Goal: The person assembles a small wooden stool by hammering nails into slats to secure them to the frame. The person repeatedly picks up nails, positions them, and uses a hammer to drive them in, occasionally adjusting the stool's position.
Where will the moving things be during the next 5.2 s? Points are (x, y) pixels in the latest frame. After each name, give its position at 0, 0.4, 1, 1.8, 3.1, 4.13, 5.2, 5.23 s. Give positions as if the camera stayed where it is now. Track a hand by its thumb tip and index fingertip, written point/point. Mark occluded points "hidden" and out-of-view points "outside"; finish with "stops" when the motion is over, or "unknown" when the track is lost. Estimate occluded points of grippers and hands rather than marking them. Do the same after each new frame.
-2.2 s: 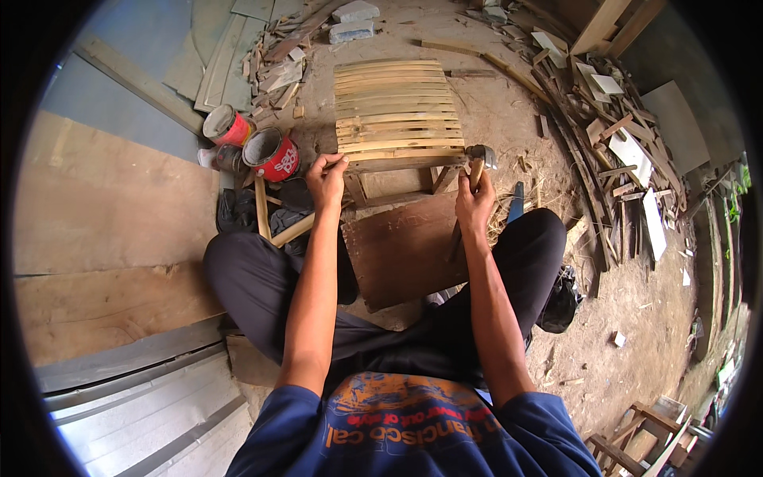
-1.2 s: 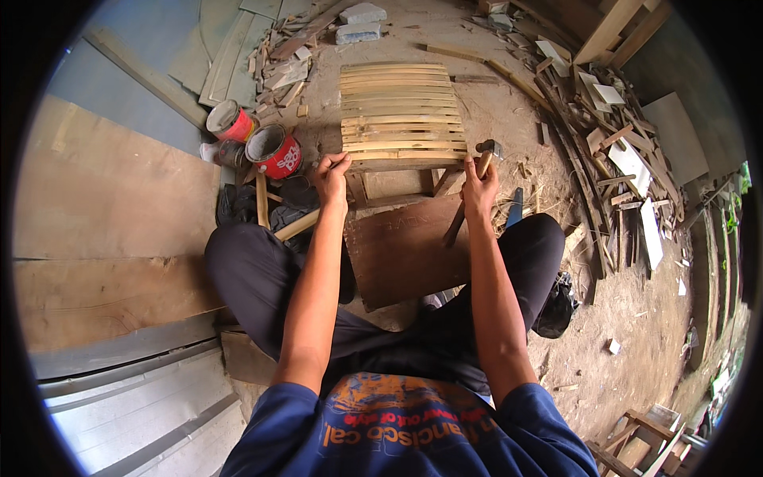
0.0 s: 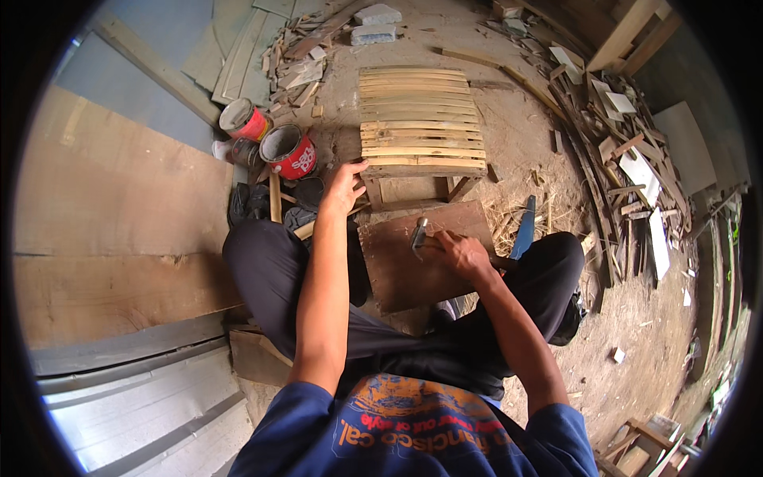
small metal nail: hidden hidden hidden hidden (574, 320) (344, 169) (364, 158) (365, 158)
left hand: (364, 158)/(361, 158) (361, 160)/(358, 159) (378, 146)/(365, 128) (573, 314)/(576, 312) (581, 322)/(589, 311) (344, 168)/(341, 168) (366, 158)/(362, 155) (366, 158)/(363, 156)
right hand: (432, 249)/(440, 238) (435, 252)/(432, 245) (512, 204)/(514, 196) (510, 343)/(512, 343) (577, 328)/(572, 323) (401, 179)/(396, 157) (402, 193)/(397, 162) (403, 192)/(397, 162)

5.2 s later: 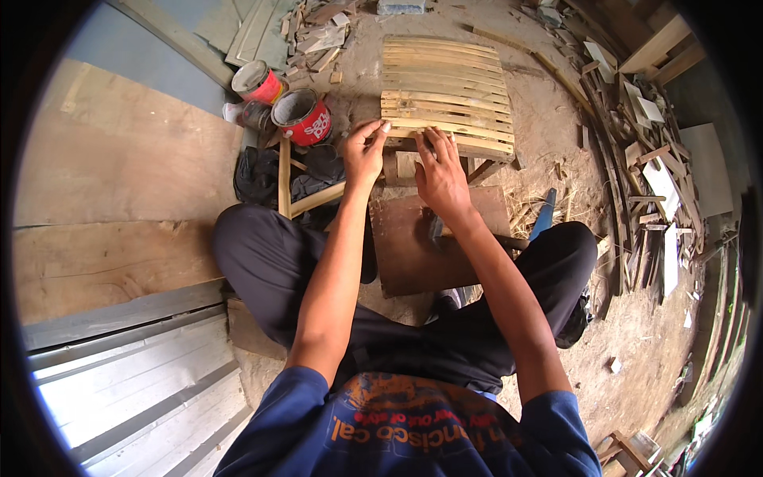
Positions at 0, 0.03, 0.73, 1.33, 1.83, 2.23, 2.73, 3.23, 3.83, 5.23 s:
claw hammer with wooden handle: (459, 233) (459, 233) (459, 233) (459, 233) (469, 229) (457, 205) (416, 139) (414, 141) (420, 139) (427, 161)
right hand: (424, 166)/(421, 133) (425, 166)/(422, 133) (427, 161)/(422, 130) (425, 163)/(426, 129) (483, 242)/(494, 225) (468, 231)/(481, 227) (428, 177)/(437, 166) (430, 178)/(437, 166) (430, 179)/(439, 168) (433, 193)/(444, 190)

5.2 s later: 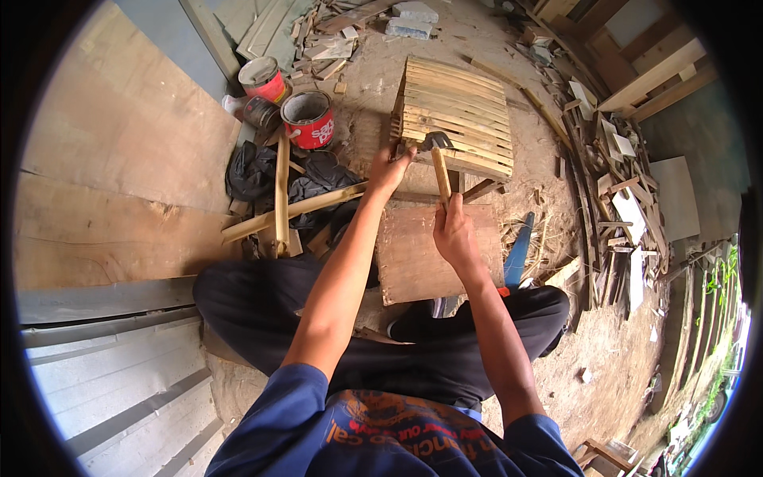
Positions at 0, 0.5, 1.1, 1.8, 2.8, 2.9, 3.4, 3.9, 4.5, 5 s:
claw hammer with wooden handle: (442, 176) (445, 166) (437, 166) (436, 169) (441, 169) (432, 167) (430, 173) (453, 164) (463, 177) (488, 158)
left hand: (413, 146)/(409, 142) (417, 145)/(414, 145) (416, 142)/(414, 150) (416, 144)/(414, 147) (414, 145)/(412, 152) (415, 144)/(411, 152) (406, 162)/(404, 157) (407, 168)/(395, 165) stops
right hand: (440, 207)/(449, 205) (437, 200)/(448, 197) (436, 200)/(445, 195) (432, 201)/(441, 196) (432, 199)/(441, 194) (431, 198)/(439, 193) (426, 205)/(434, 198) (430, 197)/(441, 190) (433, 203)/(435, 199) (448, 193)/(447, 191)

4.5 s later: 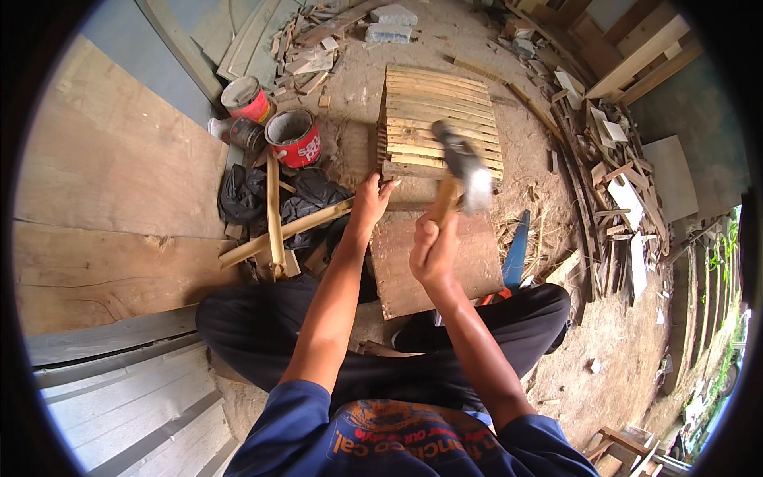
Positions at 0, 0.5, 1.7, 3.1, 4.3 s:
claw hammer with wooden handle: (451, 191) (473, 171) (414, 189) (443, 145) (416, 124)
right hand: (423, 218)/(425, 213) (436, 210)/(435, 205) (417, 216)/(426, 221) (427, 185)/(431, 189) (419, 153)/(427, 168)

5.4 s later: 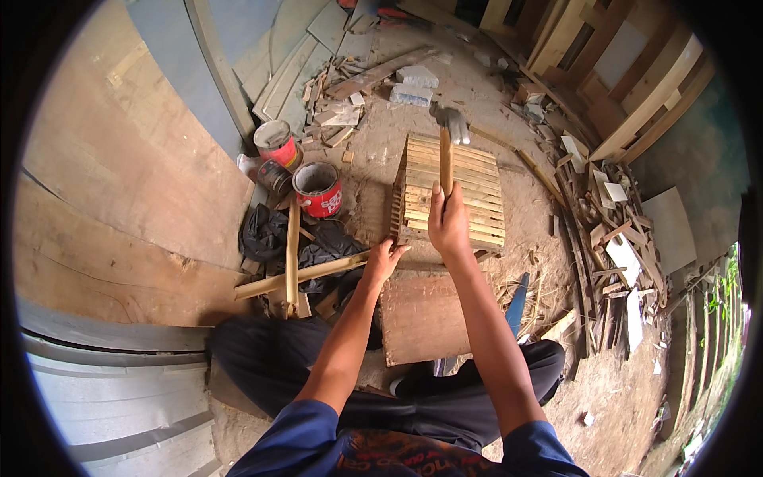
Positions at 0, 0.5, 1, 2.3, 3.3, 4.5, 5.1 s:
claw hammer with wooden handle: (447, 157) (463, 149) (461, 157) (432, 135) (428, 148) (412, 144) (431, 120)
right hand: (431, 193)/(438, 204) (442, 182)/(442, 195) (436, 185)/(439, 198) (429, 166)/(431, 184) (427, 163)/(432, 184) (432, 149)/(437, 175) (425, 140)/(428, 162)

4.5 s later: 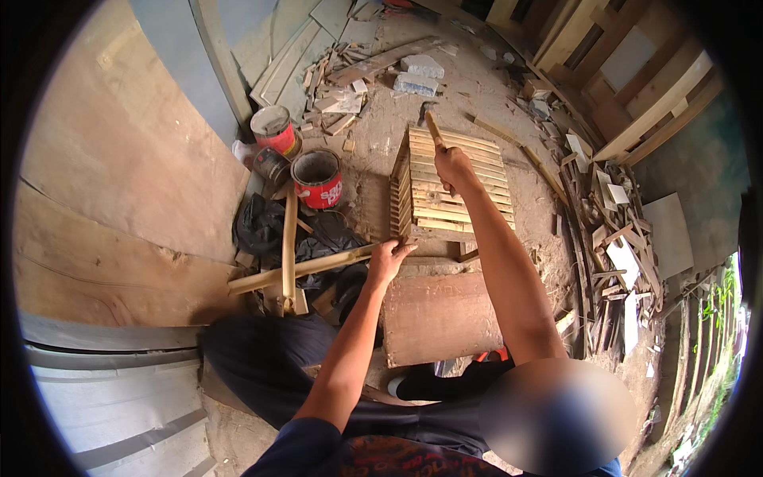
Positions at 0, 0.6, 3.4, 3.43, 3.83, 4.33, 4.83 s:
claw hammer with wooden handle: (435, 134) (458, 110) (553, 259) (558, 259) (534, 267) (537, 251) (535, 261)
left hand: (431, 248)/(416, 248) (428, 246)/(411, 252) (471, 235)/(498, 211) (470, 235)/(497, 211) (478, 234)/(504, 209) (472, 232)/(500, 209) (472, 229)/(497, 209)
right hand: (456, 141)/(458, 168) (450, 131)/(450, 154) (543, 286)/(533, 300) (549, 286)/(538, 297) (531, 292)/(526, 304) (535, 276)/(531, 292) (538, 285)/(528, 302)

